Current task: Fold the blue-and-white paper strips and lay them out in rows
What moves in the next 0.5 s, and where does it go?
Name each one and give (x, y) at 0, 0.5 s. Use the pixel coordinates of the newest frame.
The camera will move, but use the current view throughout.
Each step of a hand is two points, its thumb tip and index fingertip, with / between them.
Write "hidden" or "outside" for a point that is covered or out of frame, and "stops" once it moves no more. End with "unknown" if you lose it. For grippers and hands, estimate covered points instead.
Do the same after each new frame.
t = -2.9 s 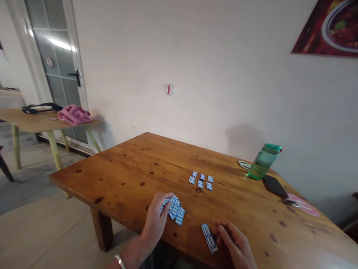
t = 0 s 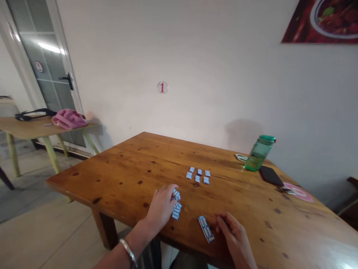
pile of folded blue-and-white paper pieces: (176, 204) (168, 202)
left hand: (173, 199)/(179, 191) (154, 220)/(154, 224)
right hand: (216, 215)/(214, 220) (200, 221)/(198, 215)

